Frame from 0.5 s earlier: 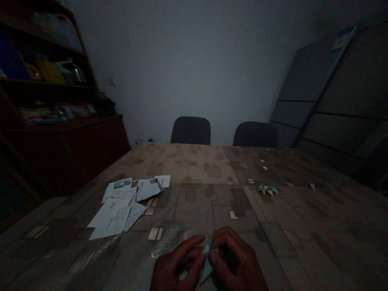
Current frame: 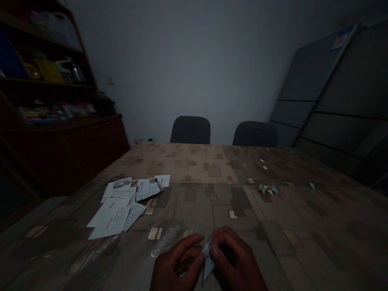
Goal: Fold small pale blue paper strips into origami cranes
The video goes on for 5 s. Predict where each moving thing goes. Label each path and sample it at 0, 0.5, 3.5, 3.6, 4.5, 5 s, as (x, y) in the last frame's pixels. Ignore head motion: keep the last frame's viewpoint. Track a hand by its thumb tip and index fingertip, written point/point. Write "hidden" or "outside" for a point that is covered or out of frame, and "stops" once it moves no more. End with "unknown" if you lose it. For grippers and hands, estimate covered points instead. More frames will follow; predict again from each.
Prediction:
right hand: (214, 248)/(213, 256) (213, 251)/(212, 257) (218, 251)/(217, 257) (218, 251)/(217, 258) (209, 250)/(213, 258) (209, 258)/(211, 254)

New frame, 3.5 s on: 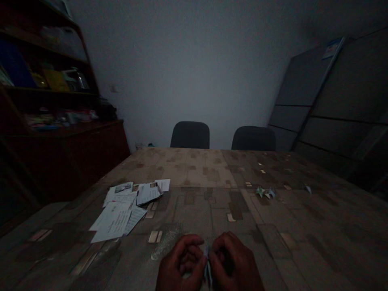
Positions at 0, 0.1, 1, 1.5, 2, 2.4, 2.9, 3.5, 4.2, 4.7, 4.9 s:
folded pale blue origami paper: (207, 264) (207, 264) (204, 266) (204, 265) (202, 267) (202, 265) (202, 268) (203, 262) (204, 263) (202, 251) (202, 252)
right hand: (216, 253)/(215, 260) (216, 254)/(215, 260) (207, 252)/(211, 260) (207, 260)/(210, 256) (207, 267)/(210, 256) (201, 263)/(211, 268) (202, 266)/(212, 269) (203, 256)/(212, 266) (206, 259)/(215, 270) (215, 239)/(211, 270) (209, 247)/(206, 275)

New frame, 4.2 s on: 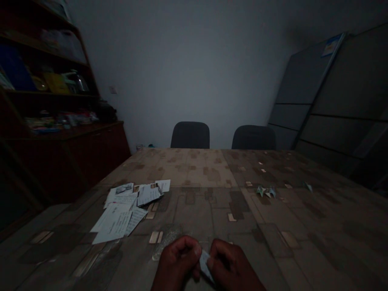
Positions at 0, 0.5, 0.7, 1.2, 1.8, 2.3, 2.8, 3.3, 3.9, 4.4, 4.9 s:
folded pale blue origami paper: (205, 264) (203, 252) (203, 252) (201, 248) (198, 249) (201, 252) (202, 254) (202, 254) (202, 255) (204, 261) (204, 268)
left hand: (202, 245)/(198, 258) (199, 235)/(194, 248) (200, 238)/(193, 252) (201, 241)/(198, 251) (198, 240)/(193, 253) (200, 246)/(197, 254) (203, 249)/(198, 257) (201, 250)/(197, 261) (201, 251)/(199, 261) (200, 259)/(195, 268) (193, 265)/(198, 273)
right hand: (207, 260)/(216, 270) (215, 239)/(212, 270) (210, 247)/(207, 276) (212, 245)/(213, 260) (213, 246)/(215, 262) (212, 264)/(207, 264) (211, 263)/(210, 263) (212, 264)/(211, 264) (211, 266)/(211, 264) (217, 269)/(212, 268) (214, 266)/(209, 265)

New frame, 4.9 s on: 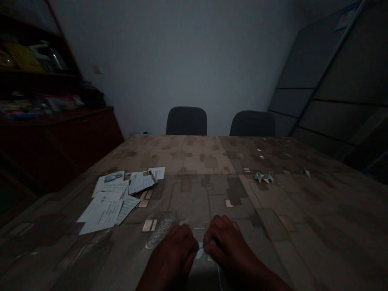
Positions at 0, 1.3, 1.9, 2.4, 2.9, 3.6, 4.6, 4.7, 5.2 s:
folded pale blue origami paper: (200, 251) (201, 247) (200, 247) (196, 248) (198, 239) (199, 233) (202, 249) (202, 248) (204, 245)
left hand: (189, 249)/(194, 256) (187, 261)/(198, 264) unknown
right hand: (210, 249)/(206, 249) (218, 245)/(212, 241) (216, 239)/(209, 241) (210, 250)/(205, 243) (207, 240)/(210, 247) (205, 242)/(208, 249) (214, 247)/(212, 252) (215, 246)/(213, 252) (214, 242)/(212, 247)

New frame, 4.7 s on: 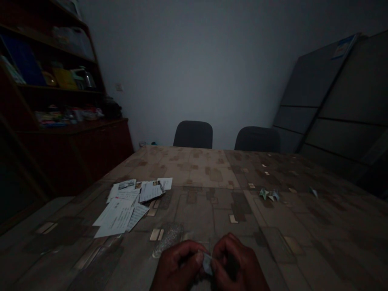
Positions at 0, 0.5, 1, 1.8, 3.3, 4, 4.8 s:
left hand: (205, 253)/(207, 264) (204, 258)/(207, 268) (198, 267)/(206, 277) (208, 261)/(209, 274) (206, 260)/(205, 266) (206, 269)/(206, 281) (203, 262)/(194, 271)
right hand: (219, 263)/(217, 268) (219, 258)/(216, 262) (215, 265)/(214, 269) (218, 264)/(216, 267) (217, 260)/(216, 264) (218, 270)/(214, 271) (227, 245)/(228, 248)

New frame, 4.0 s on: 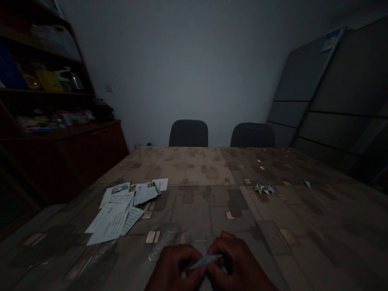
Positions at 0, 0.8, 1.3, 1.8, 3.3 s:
folded pale blue origami paper: (206, 260) (200, 255) (207, 254) (203, 263) (207, 255)
left hand: (203, 267)/(204, 279) (200, 260)/(192, 271) (204, 259)/(202, 247) unknown
right hand: (216, 267)/(212, 269) (223, 242)/(224, 245) (214, 253)/(215, 260) (208, 260)/(210, 268) (216, 264)/(213, 267)

